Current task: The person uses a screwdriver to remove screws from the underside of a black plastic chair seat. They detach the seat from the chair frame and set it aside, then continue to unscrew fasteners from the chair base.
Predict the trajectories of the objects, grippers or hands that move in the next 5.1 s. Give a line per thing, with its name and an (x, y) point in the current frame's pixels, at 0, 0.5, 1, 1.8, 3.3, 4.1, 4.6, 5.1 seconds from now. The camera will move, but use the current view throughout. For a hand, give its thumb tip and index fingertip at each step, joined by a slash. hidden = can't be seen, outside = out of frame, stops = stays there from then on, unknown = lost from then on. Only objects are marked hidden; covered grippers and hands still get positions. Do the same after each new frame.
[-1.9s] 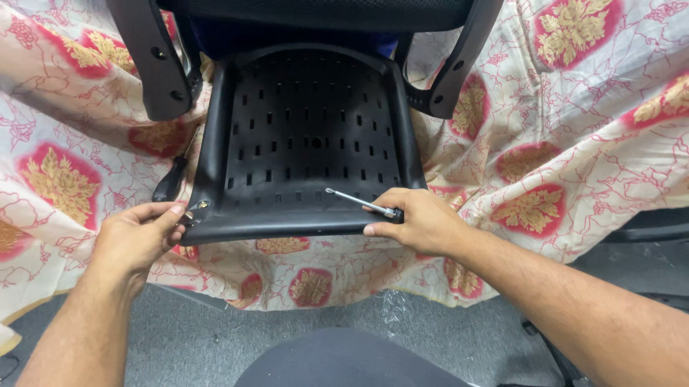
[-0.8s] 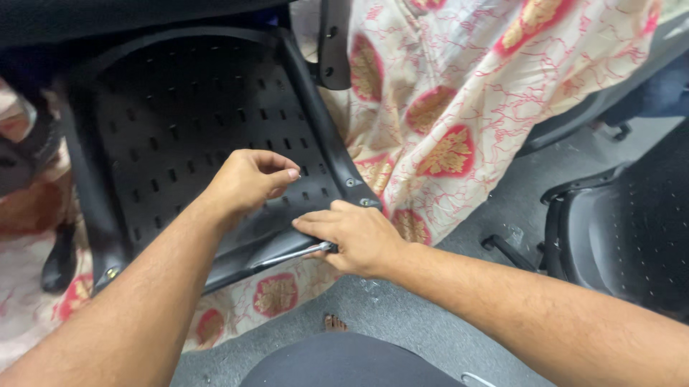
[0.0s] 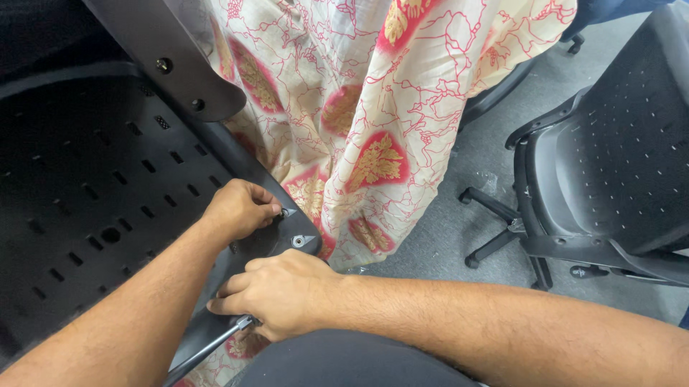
black perforated plastic chair shell: (110, 235) (111, 233) (111, 232) (113, 235) (110, 234) (101, 237) (79, 244) (54, 253)
black-handled screwdriver: (242, 322) (245, 322) (245, 321) (247, 321) (246, 322) (236, 311) (189, 216) outside
small brass screw: (284, 213) hidden hidden (282, 207) hidden (296, 193) (296, 193) (278, 182)
left hand: (277, 210)/(275, 208) (280, 212)/(284, 205) (280, 212)/(282, 205) (273, 212)/(288, 198) (288, 202)/(275, 206) (233, 188)/(249, 195) (177, 204)/(206, 205) outside/(2, 258)
right hand: (258, 341)/(213, 312) (262, 333)/(216, 311) (261, 332)/(217, 308) (266, 331)/(217, 307) (264, 331)/(219, 308) (228, 340)/(220, 301) (182, 248)/(210, 213) (285, 191)/(279, 179)

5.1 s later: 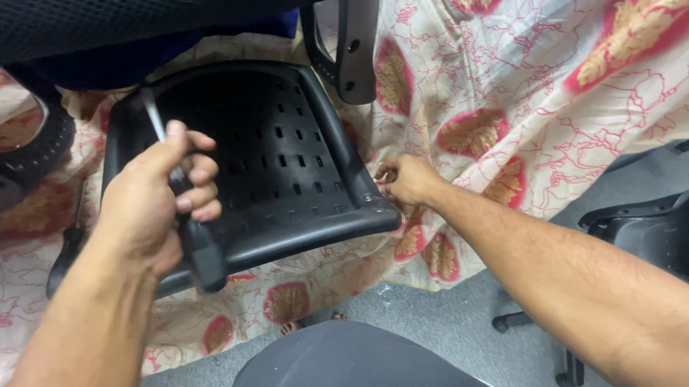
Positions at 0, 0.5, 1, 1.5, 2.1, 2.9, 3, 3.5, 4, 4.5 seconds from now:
black perforated plastic chair shell: (242, 167) (213, 179) (209, 172) stops
black-handled screwdriver: (180, 188) (238, 263) (248, 277) (251, 277) stops
small brass screw: (382, 177) (367, 188) (351, 200) hidden hidden (342, 197) (343, 197) (345, 197) stops
left hand: (187, 136)/(212, 156) (277, 289)/(277, 247) (282, 293)/(284, 249) stops
right hand: (381, 188)/(377, 176) (379, 187)/(377, 181) (363, 202)/(363, 195) (351, 202)/(353, 194) (348, 202)/(362, 198) (344, 207)/(357, 191) (345, 204)/(357, 195) (349, 203)/(365, 199) (347, 204)/(365, 195) (352, 203)/(369, 192)

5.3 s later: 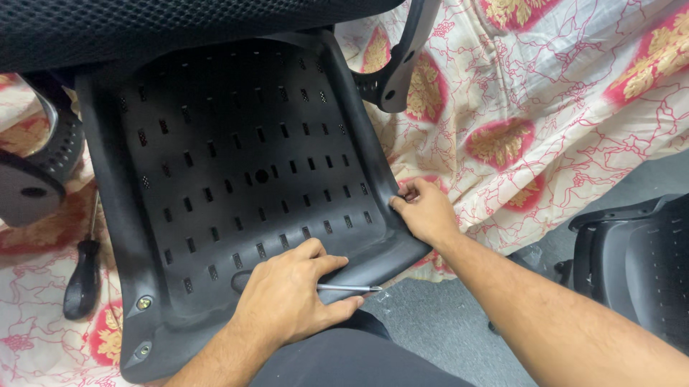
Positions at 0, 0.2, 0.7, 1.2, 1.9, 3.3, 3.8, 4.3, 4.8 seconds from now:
black perforated plastic chair shell: (261, 176) (263, 177) (261, 178) (264, 178) (258, 173) (247, 162) stops
black-handled screwdriver: (310, 286) (312, 287) (311, 287) (314, 286) (309, 265) (360, 82) (366, 79) (361, 99) (357, 105)
small brass screw: hidden hidden hidden hidden hidden (406, 72) (406, 69) (431, 75) (430, 168)
left hand: (356, 305)/(343, 260) (355, 307)/(342, 261) (354, 304)/(344, 260) (357, 305)/(344, 261) (352, 270)/(334, 246) (385, 77)/(401, 59) (390, 74)/(401, 73) (381, 96)/(389, 82) (392, 103)/(392, 93)
right hand: (396, 201)/(406, 193) (397, 197)/(408, 188) (399, 195)/(407, 185) (410, 192)/(415, 190) (405, 85)/(411, 77) (406, 76)/(410, 70) (403, 76)/(408, 71) (442, 78)/(441, 75) (441, 169)/(436, 165)

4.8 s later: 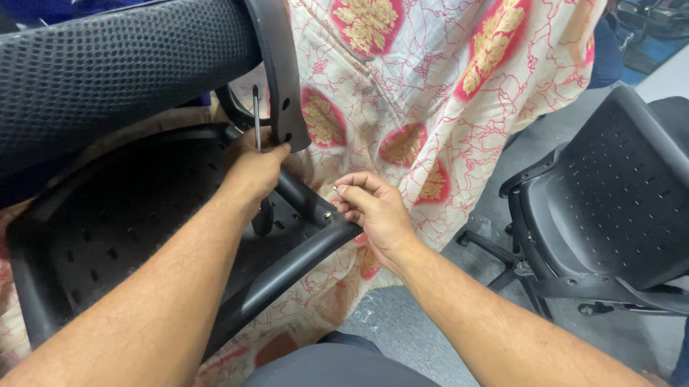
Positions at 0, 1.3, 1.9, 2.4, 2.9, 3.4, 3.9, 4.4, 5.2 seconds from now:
black perforated plastic chair shell: (172, 236) (189, 238) stops
black-handled screwdriver: (259, 154) (311, 269) stops
small brass screw: (336, 188) (351, 233) (352, 232) (352, 230) hidden hidden hidden hidden (353, 228)
left hand: (289, 143)/(288, 134) (344, 277)/(333, 253) stops
right hand: (345, 187)/(340, 184) (356, 230)/(350, 224) (356, 230)/(355, 224) (351, 229)/(357, 224) (351, 228)/(353, 224) (349, 228)/(351, 222) (350, 227)/(356, 224) (351, 224)/(365, 223) (346, 225)/(364, 224)

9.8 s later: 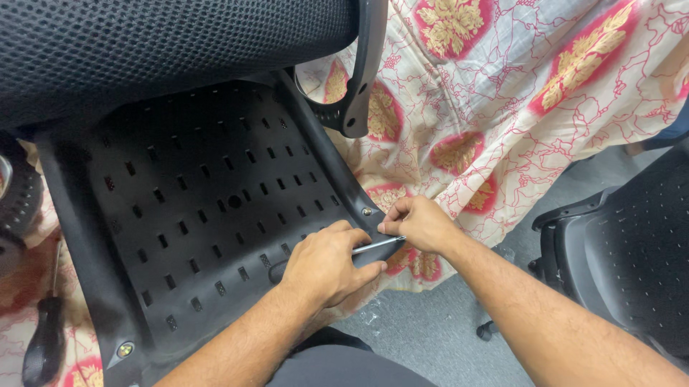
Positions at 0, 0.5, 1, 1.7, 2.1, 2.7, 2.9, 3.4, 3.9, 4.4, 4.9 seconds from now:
right hand: (381, 230)/(389, 230) (386, 226)/(400, 228) (384, 223)/(396, 225) (387, 221)/(399, 229) (383, 221)/(396, 226) (383, 225)/(397, 231) (366, 217)/(379, 220) (365, 214)/(368, 220) stops

